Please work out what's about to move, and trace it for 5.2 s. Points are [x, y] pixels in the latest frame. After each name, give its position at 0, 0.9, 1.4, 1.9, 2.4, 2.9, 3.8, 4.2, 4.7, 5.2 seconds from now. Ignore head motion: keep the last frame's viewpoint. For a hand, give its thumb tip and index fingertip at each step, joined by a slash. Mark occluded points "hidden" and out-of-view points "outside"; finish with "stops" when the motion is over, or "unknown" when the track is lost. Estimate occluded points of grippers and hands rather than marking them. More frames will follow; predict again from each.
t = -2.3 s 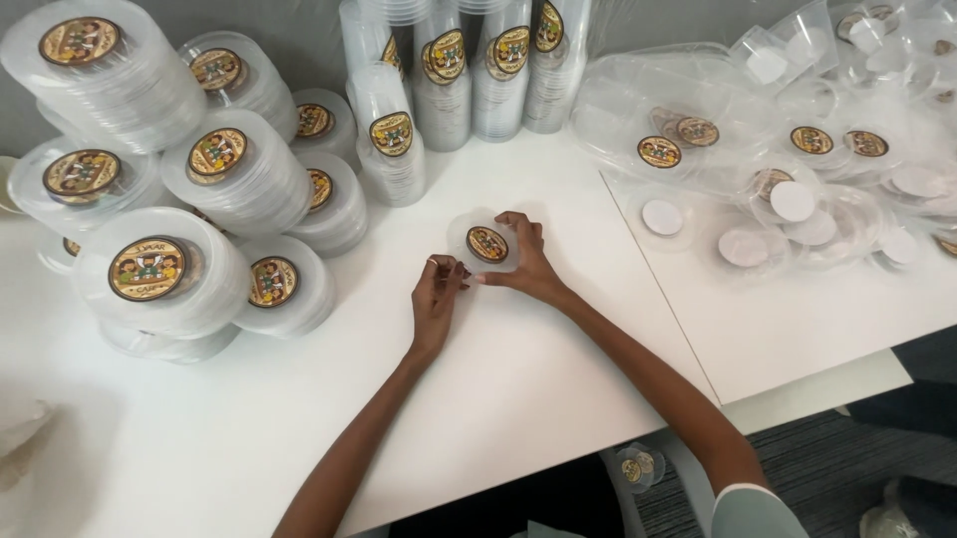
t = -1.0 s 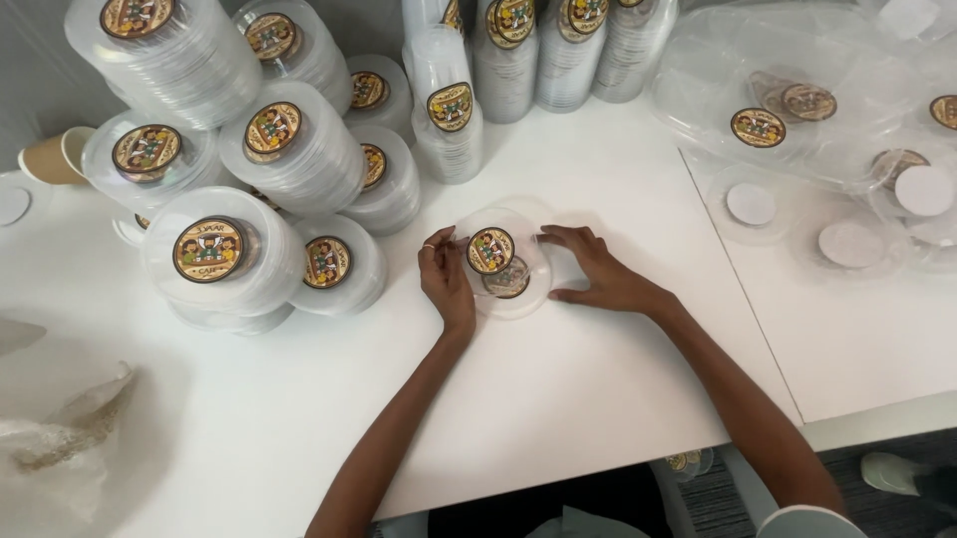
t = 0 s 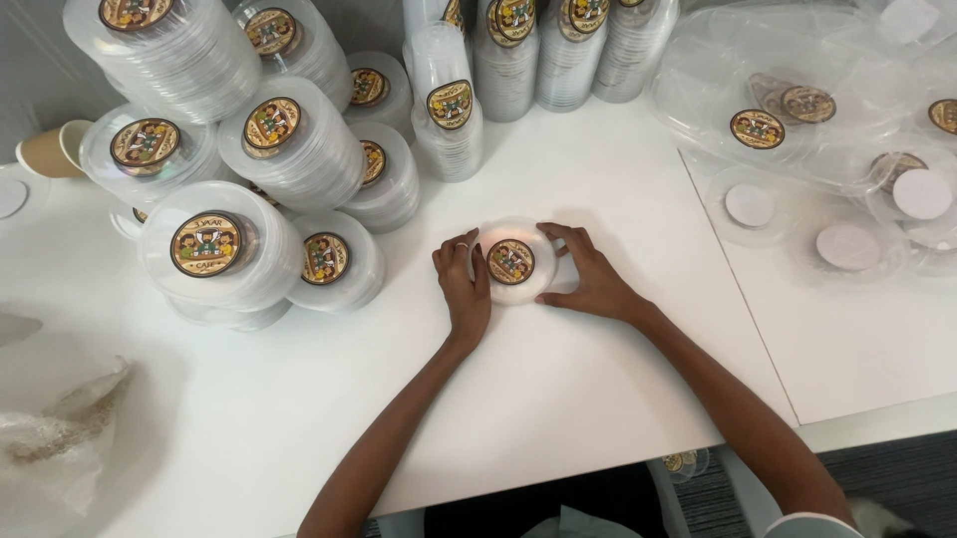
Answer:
clear round lid with cartoon sticker: [510, 262] [517, 264] [544, 277] [542, 276] [541, 276] [547, 280] [544, 286] hidden hidden hidden
clear round lid with cartoon sticker: [749, 205] [749, 204] [748, 204] [765, 187] [730, 191] [633, 206] [552, 259] [553, 272] [546, 274] [544, 275]
left hand: [476, 253]/[476, 232] [551, 301]/[496, 225] [561, 329]/[533, 229] [559, 331]/[533, 232] [560, 328]/[532, 233] [542, 281]/[520, 227] [513, 259]/[508, 237] [515, 262]/[500, 271] [506, 270]/[492, 262] [506, 274]/[500, 252]
right hand: [539, 304]/[540, 227] [677, 199]/[697, 193] [697, 219]/[785, 183] [709, 199]/[809, 176] [686, 189]/[747, 174] [713, 190]/[624, 177] [581, 249]/[583, 229] [574, 242]/[573, 231] [573, 249]/[572, 239] [576, 252]/[570, 240]

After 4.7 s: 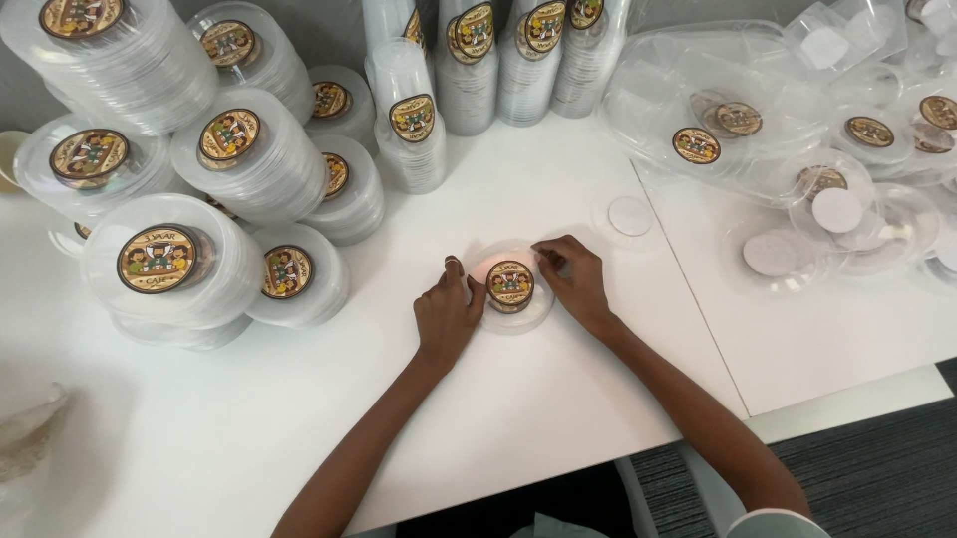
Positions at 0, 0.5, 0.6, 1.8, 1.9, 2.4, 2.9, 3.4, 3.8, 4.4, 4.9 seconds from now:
clear round lid with cartoon sticker: [628, 215] [628, 215] [628, 215] [628, 215] [628, 215] [631, 210] [544, 289] [526, 301] [527, 304] [520, 291] [518, 296]
left hand: [472, 280]/[458, 272] [473, 284]/[466, 262] [475, 283]/[468, 264] [530, 346]/[511, 260] [530, 345]/[511, 263] [534, 342]/[514, 262] [533, 350]/[502, 249] [529, 363]/[513, 260] [532, 363]/[517, 262] [538, 347]/[503, 258] [528, 354]/[511, 256]
right hand: [538, 258]/[536, 248] [540, 261]/[534, 249] [540, 261]/[535, 248] [544, 269]/[537, 251] [562, 247]/[564, 229] [606, 228]/[630, 195] [558, 251]/[548, 240] [532, 268]/[533, 251] [537, 268]/[533, 256] [549, 260]/[540, 248] [551, 270]/[536, 254]

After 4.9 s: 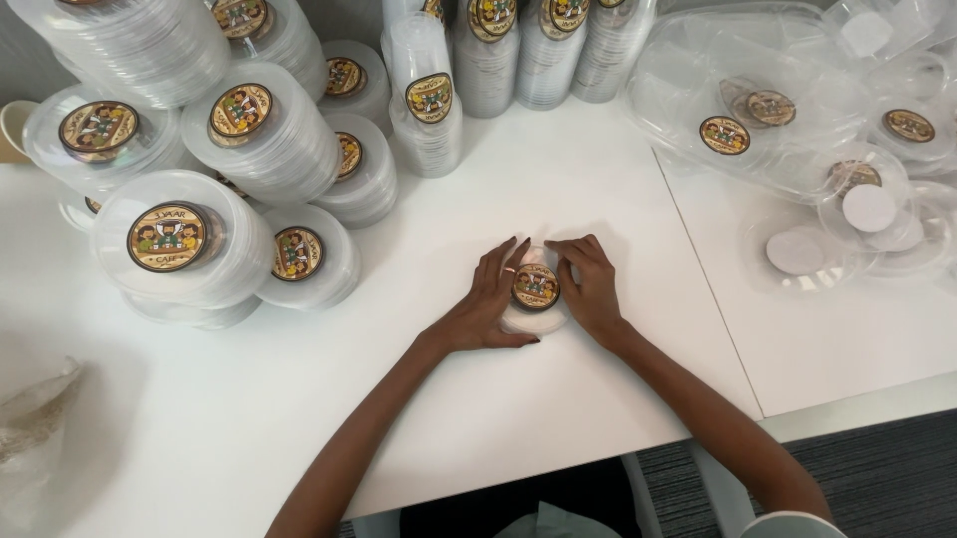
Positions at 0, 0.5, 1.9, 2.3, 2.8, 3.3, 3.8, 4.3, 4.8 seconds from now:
clear round lid with cartoon sticker: [535, 285] [540, 289] [546, 303] [542, 306] [527, 325] hidden hidden hidden hidden
clear round lid with cartoon sticker: [867, 208] [867, 208] [849, 216] [715, 284] [565, 319] [528, 327] [529, 330] [540, 329] [545, 328]
left hand: [538, 344]/[525, 245] [554, 340]/[530, 255] [553, 357]/[531, 261] [548, 358]/[530, 266] [534, 386]/[517, 276] [530, 392]/[513, 277] [533, 397]/[518, 287] [535, 391]/[525, 286] [531, 391]/[526, 288]
right hand: [565, 260]/[550, 243] [562, 266]/[551, 248] [806, 241]/[810, 245] [758, 287]/[766, 288] [615, 318]/[612, 314] [575, 330]/[582, 315] [574, 329]/[580, 312] [593, 321]/[595, 306] [732, 271]/[795, 248]

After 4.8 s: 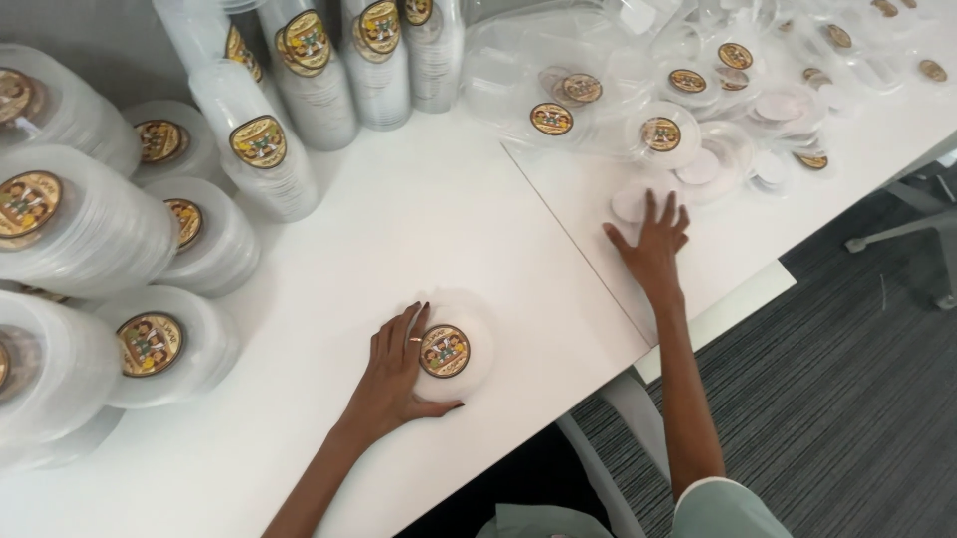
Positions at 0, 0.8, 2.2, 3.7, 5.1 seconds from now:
clear round lid with cartoon sticker: [634, 206] [617, 190] [451, 344] [418, 364] [432, 356]
left hand: [460, 408]/[423, 310] [461, 404]/[422, 307] [458, 406]/[406, 300] [451, 416]/[406, 323] [462, 408]/[416, 321]
right hand: [604, 231]/[646, 196] [589, 233]/[582, 214] [489, 319]/[486, 308] [448, 335]/[444, 301] [571, 214]/[567, 207]

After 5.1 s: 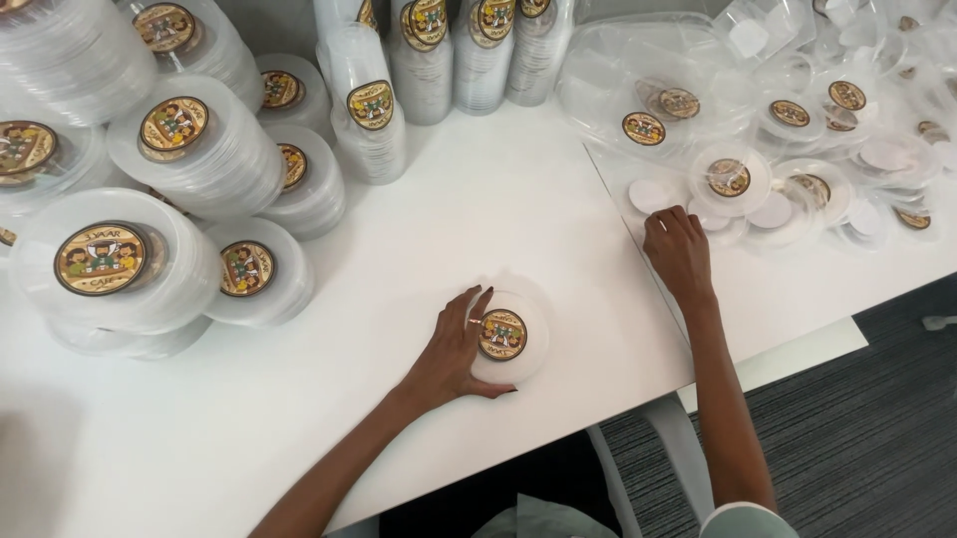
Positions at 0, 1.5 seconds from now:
clear round lid with cartoon sticker: [652, 196] [504, 333]
right hand: [653, 233]/[651, 226] [520, 297]/[518, 286]

